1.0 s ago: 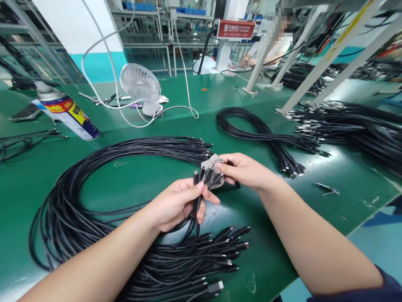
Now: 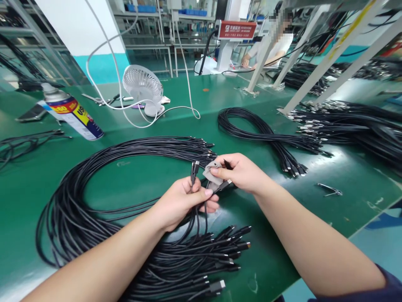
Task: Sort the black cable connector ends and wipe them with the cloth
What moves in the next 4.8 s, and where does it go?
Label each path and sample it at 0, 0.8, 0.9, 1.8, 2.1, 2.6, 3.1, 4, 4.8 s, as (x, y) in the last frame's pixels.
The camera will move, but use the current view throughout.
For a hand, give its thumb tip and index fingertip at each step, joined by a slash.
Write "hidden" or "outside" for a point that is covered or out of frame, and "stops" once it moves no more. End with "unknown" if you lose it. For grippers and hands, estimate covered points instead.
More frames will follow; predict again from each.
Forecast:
grey wiping cloth: (213, 174) (211, 171) (212, 171) (221, 181) (218, 183) (221, 180) (222, 175) (233, 152) hidden
small bunch of black cables: (198, 190) (197, 189) (197, 189) (194, 186) (194, 187) (195, 187) (195, 186) (207, 177) (202, 175)
thin black hand tool: (228, 165) hidden hidden hidden (230, 173) (236, 174) (236, 166) hidden hidden
left hand: (220, 193)/(196, 193) (218, 191)/(195, 192) (217, 191)/(195, 192) (216, 188)/(193, 188) (217, 190)/(194, 190) (217, 189)/(193, 188) (218, 190)/(195, 190) (207, 197)/(202, 183) (202, 185)/(198, 174)
right hand: (209, 172)/(216, 174) (211, 167)/(218, 177) (211, 169)/(218, 176) (216, 184)/(218, 184) (211, 179)/(215, 183) (220, 183)/(226, 179) (220, 174)/(223, 176) (235, 149)/(236, 146) (217, 162)/(215, 157)

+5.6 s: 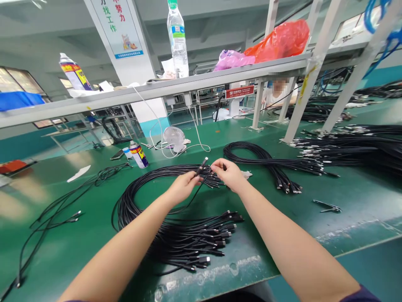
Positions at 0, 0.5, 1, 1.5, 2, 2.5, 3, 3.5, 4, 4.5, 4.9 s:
small bunch of black cables: (199, 172) (199, 177) (200, 184) (197, 189) (198, 187) (199, 186) (197, 185) (199, 187) (197, 187) (198, 188) (193, 183)
thin black hand tool: (225, 169) (217, 183) (211, 183) (212, 185) (213, 187) (209, 188) (209, 190) (212, 182) (213, 181) stops
left hand: (202, 176)/(200, 178) (204, 182)/(204, 189) (204, 189)/(207, 202) (198, 190)/(197, 204) (198, 195)/(201, 200) (203, 193)/(205, 203) (201, 187)/(206, 198) (203, 191)/(207, 206) (206, 187)/(205, 206) (208, 191)/(209, 204) (202, 179)/(204, 185)
right hand: (210, 165)/(210, 166) (200, 173)/(204, 175) (195, 184)/(197, 184) (192, 184)/(200, 186) (197, 178)/(203, 182) (193, 179)/(201, 183) (198, 174)/(197, 184) (196, 178)/(196, 171) (194, 178)/(188, 180) (197, 182)/(189, 182) (203, 170)/(202, 166)

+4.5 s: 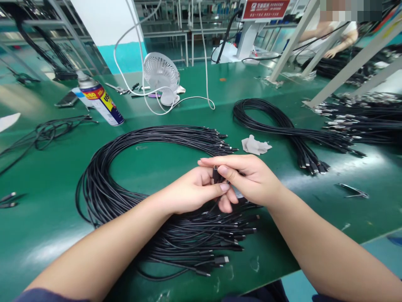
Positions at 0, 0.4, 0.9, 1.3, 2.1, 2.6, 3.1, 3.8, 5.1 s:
small bunch of black cables: (217, 176) (209, 165) (208, 168) (202, 165) (201, 168) (202, 168) (202, 164) (208, 168) (205, 167)
thin black hand tool: (246, 163) (249, 163) (235, 161) (227, 155) (217, 165) (228, 165) (233, 156) (230, 161) (218, 165)
left hand: (242, 185)/(236, 201) (228, 163)/(227, 170) (225, 166)/(230, 170) (217, 165)/(221, 169) (224, 174)/(214, 178) (225, 172)/(215, 178) (217, 163)/(219, 168) (224, 170)/(224, 177) (218, 166)/(217, 175)
right hand: (218, 167)/(199, 163) (231, 147)/(225, 137) (214, 159)/(218, 167) (220, 151)/(217, 155) (222, 169)/(214, 169) (224, 164)/(212, 165) (218, 158)/(221, 165) (212, 162)/(221, 174) (225, 167)/(219, 165)

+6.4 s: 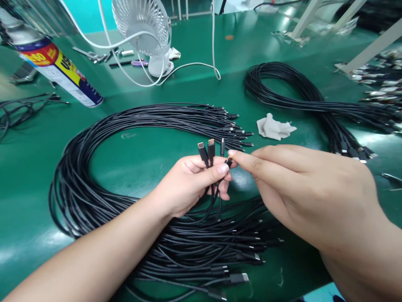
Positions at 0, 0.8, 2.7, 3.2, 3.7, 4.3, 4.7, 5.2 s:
small bunch of black cables: (214, 164) (212, 162) (213, 163) (208, 161) (207, 159) (208, 164) stops
thin black hand tool: (235, 158) (243, 157) hidden hidden hidden (228, 161) hidden hidden
left hand: (237, 166)/(229, 176) (235, 162)/(236, 167) (241, 169)/(224, 170) (237, 169)/(219, 166) (239, 170)/(218, 163) (239, 173)/(216, 169) stops

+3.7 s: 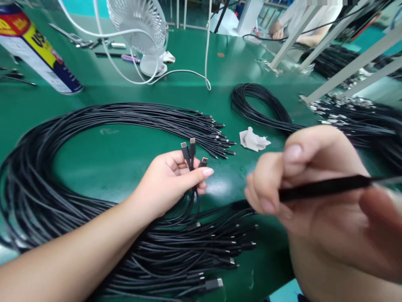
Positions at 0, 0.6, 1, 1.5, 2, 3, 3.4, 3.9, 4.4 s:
thin black hand tool: (323, 187) (212, 167) hidden hidden hidden (234, 164) (224, 169) (227, 164) (242, 157)
right hand: (324, 163)/(261, 167) (222, 169)/(209, 168) (219, 169)/(210, 164) (222, 169)/(209, 164) (224, 169)/(209, 163) (217, 163)/(220, 173) (208, 170)/(209, 178) (211, 164)/(207, 170) (218, 155)/(217, 159)

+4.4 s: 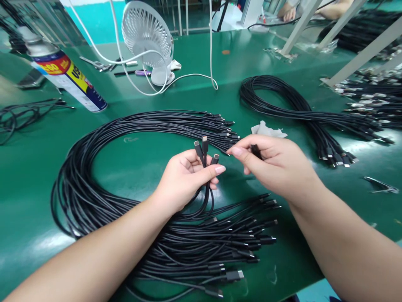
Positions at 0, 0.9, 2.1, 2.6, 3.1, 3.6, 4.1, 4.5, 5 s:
small bunch of black cables: (206, 163) (216, 161) (214, 164) (214, 166) stops
thin black hand tool: (255, 152) (250, 146) hidden hidden hidden hidden (233, 159) (249, 160) (252, 158)
left hand: (233, 173)/(215, 165) (229, 163)/(231, 175) (231, 166)/(230, 177) (234, 170)/(227, 181) (236, 171)/(226, 181) (235, 171)/(226, 181) (231, 167)/(226, 181) (236, 172)/(232, 182) (234, 170)/(235, 181)
right hand: (230, 151)/(230, 156) (233, 145)/(235, 153) (241, 164)/(230, 165) (238, 164)/(229, 162) (241, 164)/(231, 162) (245, 164)/(230, 160) (242, 164)/(230, 160) (229, 160)/(232, 175) (233, 160)/(228, 165)

